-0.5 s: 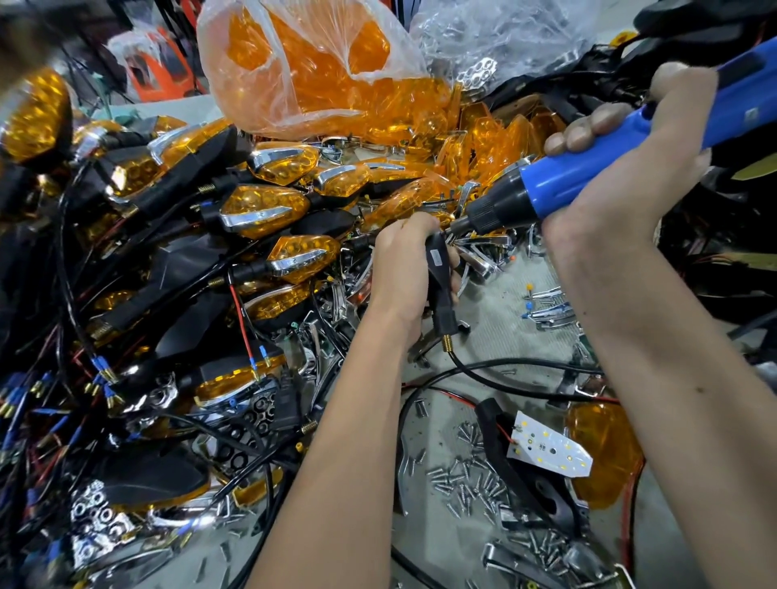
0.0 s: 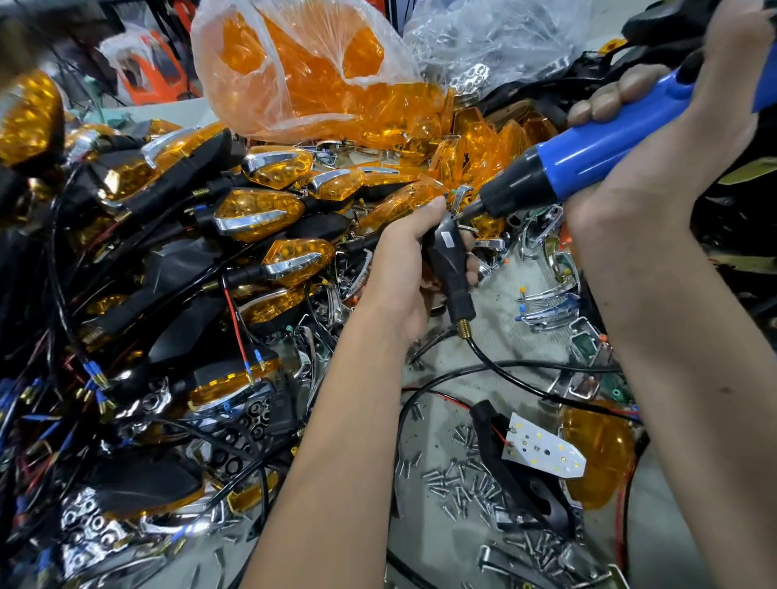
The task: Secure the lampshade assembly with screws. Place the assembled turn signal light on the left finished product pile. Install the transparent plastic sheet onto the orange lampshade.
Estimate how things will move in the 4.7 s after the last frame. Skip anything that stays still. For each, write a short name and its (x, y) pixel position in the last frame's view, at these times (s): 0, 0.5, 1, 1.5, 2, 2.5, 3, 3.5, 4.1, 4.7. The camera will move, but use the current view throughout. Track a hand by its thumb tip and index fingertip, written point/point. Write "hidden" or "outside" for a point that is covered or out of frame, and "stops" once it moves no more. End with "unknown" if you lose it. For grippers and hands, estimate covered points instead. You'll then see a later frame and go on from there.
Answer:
amber turn signal with black housing: (446, 249) (388, 246) (401, 239) (396, 99) (102, 95) (93, 111) stops
blue electric screwdriver: hidden (574, 170) (530, 223) (530, 194) stops
orange lampshade: hidden hidden hidden hidden hidden hidden (425, 193) (444, 189) (421, 209) (402, 192)
left hand: (447, 205)/(460, 228) (391, 201)/(386, 212) (350, 181)/(418, 209) (354, 151)/(419, 173) outside/(12, 213) (22, 141)/(29, 148) (395, 197)/(408, 209) (454, 197)/(444, 187) (400, 213)/(402, 193) (412, 184)/(407, 181)

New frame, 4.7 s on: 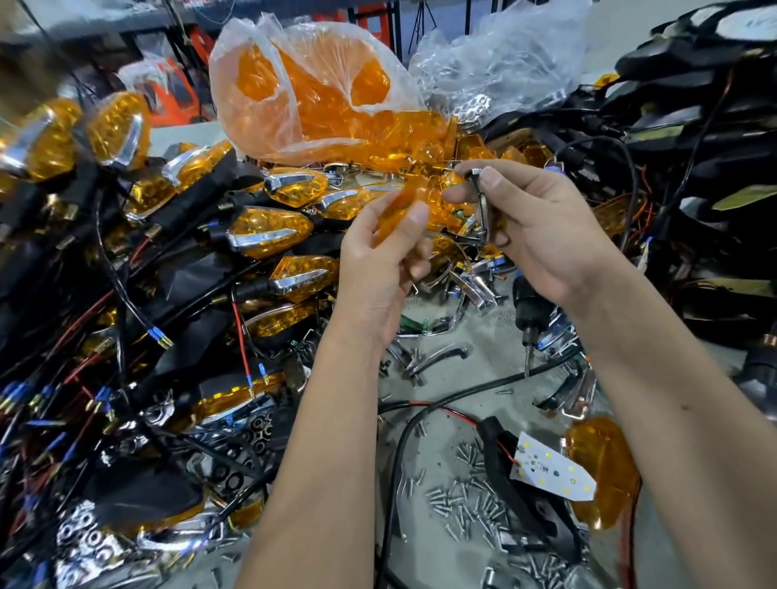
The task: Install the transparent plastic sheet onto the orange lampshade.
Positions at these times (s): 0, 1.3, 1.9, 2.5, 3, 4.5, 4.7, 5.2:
orange lampshade: (407, 213) (418, 214) (412, 216) (383, 215) (381, 217) (426, 231) stops
shiny trim strip: (481, 202) (438, 198) (430, 198) (468, 166) hidden hidden hidden hidden
shiny trim strip: hidden hidden hidden hidden (470, 279) (442, 197) (435, 207) (444, 234)
left hand: (417, 205)/(412, 202) (395, 208)/(401, 197) (399, 203)/(399, 197) (383, 204)/(380, 198) (372, 208)/(366, 201) (403, 214)/(422, 214) (401, 210)/(415, 209) (404, 220)/(408, 211)
right hand: (486, 174)/(460, 173) (456, 189)/(452, 219) (447, 187)/(466, 214) (491, 156)/(499, 184) (484, 280)/(460, 264) (445, 207)/(430, 186) (437, 220)/(430, 191) (435, 217)/(437, 212)

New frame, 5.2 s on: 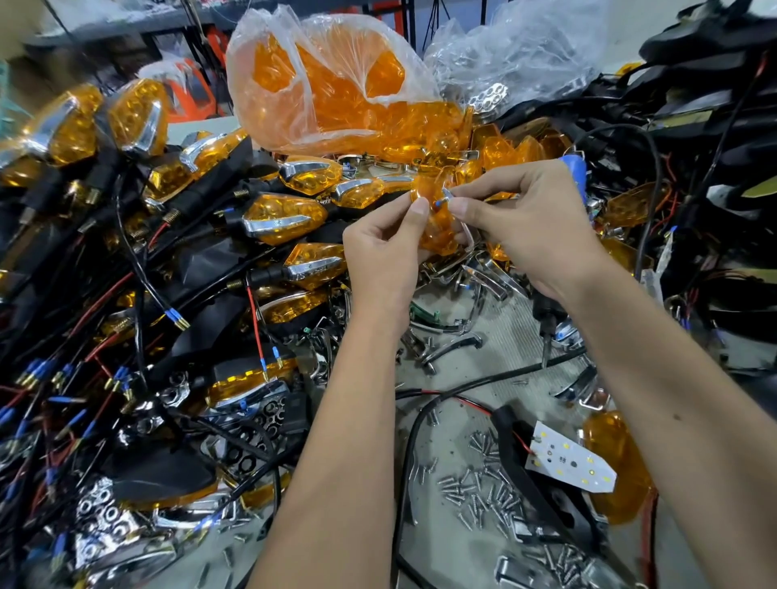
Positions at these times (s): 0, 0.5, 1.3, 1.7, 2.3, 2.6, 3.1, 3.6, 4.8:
orange lampshade: (437, 219) (442, 220) (441, 230) (442, 233) (432, 219) (424, 215) (433, 208) (433, 216) (488, 317)
shiny trim strip: (459, 221) (466, 219) (453, 230) (456, 229) (438, 209) (429, 203) (429, 206) (426, 212) hidden
left hand: (419, 207)/(423, 198) (425, 206)/(429, 198) (423, 217)/(430, 205) (425, 216)/(437, 202) (419, 209)/(421, 196) (409, 208)/(416, 200) (434, 204)/(434, 204) (434, 220)/(433, 220) (472, 182)/(493, 244)
right hand: (450, 203)/(452, 198) (460, 202)/(457, 200) (443, 217)/(448, 210) (446, 219)/(449, 214) (435, 214)/(446, 213) (435, 206)/(452, 217) (443, 219)/(449, 216) (436, 227)/(457, 232) (461, 344)/(511, 319)

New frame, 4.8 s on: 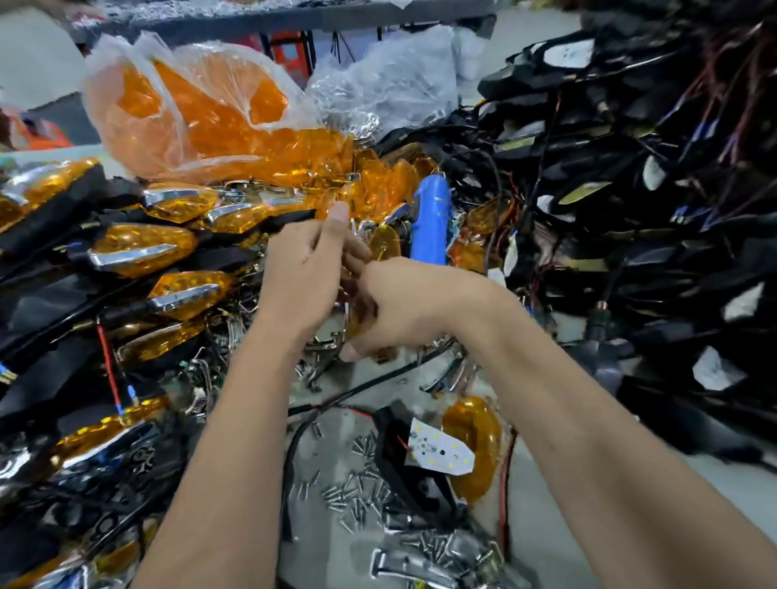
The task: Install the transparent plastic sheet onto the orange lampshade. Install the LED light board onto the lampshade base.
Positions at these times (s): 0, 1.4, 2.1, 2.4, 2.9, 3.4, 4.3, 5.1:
black lamp base with cable: hidden (387, 250) (310, 278) (314, 275) (318, 274) (312, 269) (303, 267) (155, 276)
white LED board: hidden (367, 236) (304, 269) (307, 267) (303, 253) (298, 246) (291, 262) (143, 278)
left hand: (334, 202)/(365, 258) (331, 196)/(381, 242) (284, 251)/(308, 260) (283, 246)/(310, 256) (291, 242)/(316, 255) (282, 241)/(319, 255) (294, 253)/(316, 253) (137, 279)/(156, 271)
right hand: (343, 355)/(384, 325) (442, 273)/(464, 279) (316, 250)/(328, 261) (297, 258)/(315, 245) (302, 268)/(321, 254) (317, 267)/(317, 263) (305, 225)/(309, 234) (153, 429)/(129, 455)

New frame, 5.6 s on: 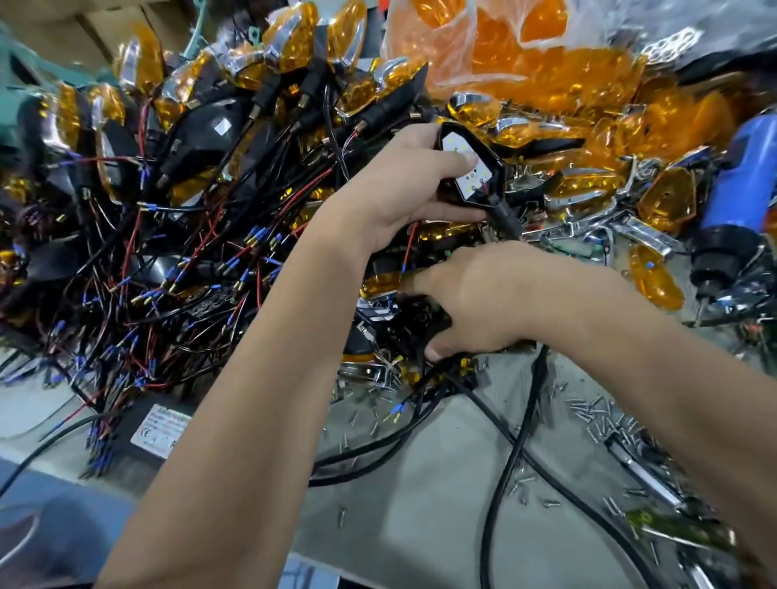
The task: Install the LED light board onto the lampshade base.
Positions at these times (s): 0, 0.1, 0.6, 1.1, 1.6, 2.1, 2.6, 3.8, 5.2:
black lamp base with cable: (474, 168) (474, 165) (476, 159) (628, 98) (628, 227) (626, 201) (633, 210) (640, 214) (645, 191)
white LED board: (465, 165) (467, 164) (470, 157) (603, 79) (643, 211) (643, 181) (652, 187) (650, 190) (667, 162)
small black plastic insert: (419, 318) (428, 314) (459, 285) (756, 59) (683, 169) (690, 148) (699, 155) (707, 147) (733, 125)
left hand: (466, 168)/(471, 165) (466, 165)/(472, 163) (469, 155)/(480, 155) (606, 101)/(599, 99) (647, 196)/(635, 190) (633, 176)/(645, 196) (654, 188)/(649, 199) (635, 192)/(658, 167) (662, 188)/(652, 201)
right hand: (418, 356)/(399, 286) (430, 363)/(414, 283) (447, 308)/(452, 287) (739, 130)/(752, 53) (637, 169)/(634, 177) (660, 148)/(651, 149) (666, 166)/(652, 164) (666, 166)/(646, 163) (689, 138)/(672, 129)

